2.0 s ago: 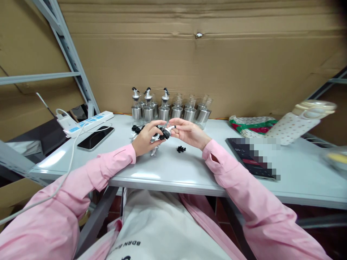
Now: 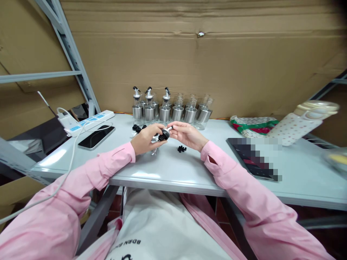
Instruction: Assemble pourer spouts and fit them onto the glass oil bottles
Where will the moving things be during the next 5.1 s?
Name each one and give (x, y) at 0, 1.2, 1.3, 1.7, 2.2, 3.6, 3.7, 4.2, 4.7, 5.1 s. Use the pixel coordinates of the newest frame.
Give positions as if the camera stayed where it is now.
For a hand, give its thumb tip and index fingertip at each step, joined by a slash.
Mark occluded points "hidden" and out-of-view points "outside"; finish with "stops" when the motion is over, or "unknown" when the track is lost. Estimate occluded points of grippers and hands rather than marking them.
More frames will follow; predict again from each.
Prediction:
silver pourer spout: (169, 130) (168, 131) (167, 131) (167, 132) (166, 133) hidden hidden (165, 132) (163, 134) (163, 135)
black round pourer stopper: (164, 135) (163, 139) (163, 140) (163, 142) (162, 143) (165, 135) (164, 135) (164, 135) (163, 138) (163, 139)
left hand: (165, 142)/(161, 136) (166, 146)/(169, 135) (166, 146)/(168, 136) (166, 148)/(167, 138) (167, 149)/(166, 140) (164, 139)/(169, 132) (164, 139)/(169, 131) (163, 137)/(164, 131) (161, 141)/(163, 133) (161, 143)/(158, 137)
right hand: (171, 127)/(169, 126) (171, 127)/(168, 127) (171, 128)/(168, 127) (170, 129)/(167, 129) (170, 131)/(166, 131) (168, 136)/(165, 131) (167, 137)/(166, 131) (165, 140)/(164, 132) (166, 142)/(164, 136) (166, 144)/(163, 137)

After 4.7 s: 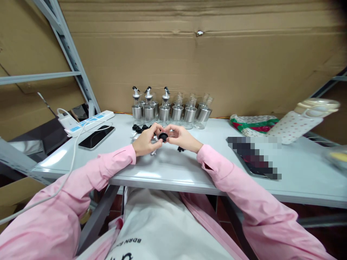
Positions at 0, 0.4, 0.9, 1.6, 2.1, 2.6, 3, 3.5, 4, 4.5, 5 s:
black pourer lever: hidden hidden hidden hidden hidden hidden hidden (187, 137) (174, 136) (173, 135) (172, 135)
left hand: (161, 141)/(163, 133) (161, 143)/(158, 136) (161, 143)/(156, 137) (161, 138)/(161, 128) (164, 141)/(166, 133) (157, 140)/(166, 137) (161, 139)/(164, 134) (161, 137)/(164, 135) (164, 140)/(165, 129) (166, 144)/(169, 124) (166, 144)/(173, 126)
right hand: (166, 142)/(164, 135) (166, 144)/(163, 137) (166, 144)/(162, 138) (164, 137)/(167, 130) (165, 138)/(168, 134) (189, 135)/(190, 134) (191, 135)/(190, 134) (192, 136)/(191, 135) (169, 133)/(172, 133) (171, 131)/(168, 129) (171, 132)/(167, 129)

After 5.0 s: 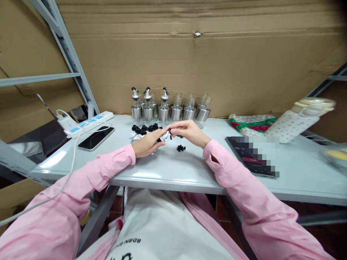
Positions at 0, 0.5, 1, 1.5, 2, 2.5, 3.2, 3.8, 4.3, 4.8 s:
silver pourer spout: (165, 136) (166, 137) (166, 137) (165, 137) (164, 137) (166, 141) (164, 133) (162, 129) (167, 131) (179, 112)
black round pourer stopper: (159, 140) (160, 141) (160, 141) (159, 142) (158, 139) (160, 143) (160, 136) (155, 131) (161, 133) hidden
black pourer lever: (171, 135) (171, 136) (171, 136) (171, 136) (170, 136) (171, 138) (167, 132) (167, 130) (171, 130) (179, 110)
left hand: (165, 144)/(172, 126) (164, 144)/(171, 126) (165, 145)/(171, 127) (165, 145)/(171, 126) (164, 145)/(170, 129) (166, 150)/(170, 132) (166, 142)/(164, 117) (163, 137)/(162, 123) (162, 138)/(162, 127) (160, 136)/(164, 130)
right hand: (171, 132)/(166, 130) (171, 133)/(167, 130) (170, 134)/(168, 131) (170, 133)/(166, 130) (170, 137)/(164, 132) (171, 143)/(164, 136) (167, 134)/(164, 134) (171, 128)/(167, 127) (171, 125)/(166, 127) (176, 113)/(177, 115)

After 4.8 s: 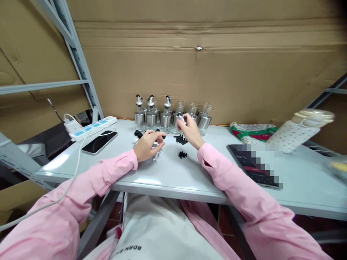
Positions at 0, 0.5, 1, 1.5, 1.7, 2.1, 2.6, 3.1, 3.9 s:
silver pourer spout: (181, 119) (181, 108) (205, 105) (184, 123) (188, 115) (180, 115) (175, 121) (178, 129) (176, 140)
black round pourer stopper: hidden hidden hidden (181, 124) (187, 121) (178, 120) (174, 127) (176, 136) (173, 147)
black pourer lever: (181, 117) (179, 106) (208, 103) (187, 121) (189, 108) (183, 108) (177, 114) (181, 124) (179, 133)
glass oil bottle with steel sleeve: (177, 119) (177, 120) (182, 125) (170, 153) (172, 152) (172, 154) (171, 157) (171, 164) (170, 170)
left hand: (162, 142)/(166, 136) (181, 187)/(186, 185) (172, 166)/(180, 155) (173, 173)/(179, 165) (174, 172)/(179, 166) (175, 175)/(180, 167) (174, 179)/(181, 170) (173, 186)/(183, 176) (168, 196)/(182, 179)
right hand: (178, 120)/(179, 121) (179, 111)/(178, 106) (190, 102)/(193, 104) (172, 127)/(175, 127) (192, 106)/(187, 115) (183, 109)/(178, 115) (176, 118)/(172, 122) (179, 130)/(174, 129) (173, 145)/(170, 142)

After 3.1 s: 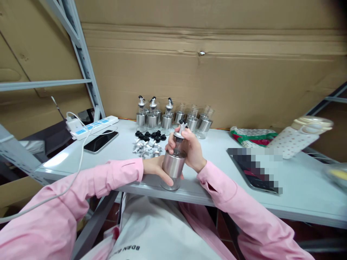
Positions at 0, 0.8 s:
silver pourer spout: (181, 131) (178, 141)
black round pourer stopper: (178, 137) (175, 148)
black pourer lever: (184, 126) (181, 135)
left hand: (174, 188)/(183, 178) (168, 198)/(182, 181)
right hand: (181, 132)/(176, 131) (175, 147)/(172, 144)

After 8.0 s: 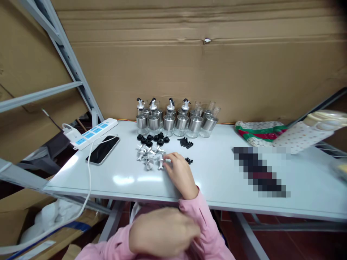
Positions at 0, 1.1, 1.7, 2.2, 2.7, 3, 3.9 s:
silver pourer spout: (161, 163) (173, 165) (173, 162) (174, 163) (175, 162) stops
small black spout cap: hidden hidden hidden (192, 161) (189, 159) (187, 156) (184, 156)
left hand: (192, 228)/(191, 230) (170, 169)/(171, 168) (174, 170)/(175, 161) (173, 172)/(175, 163) (175, 172)/(176, 162) stops
right hand: (165, 164)/(162, 161) (178, 166)/(177, 164) (175, 164)/(175, 163) (196, 163)/(191, 158) (191, 159)/(189, 157) (187, 158)/(186, 153) (179, 167)/(182, 154)

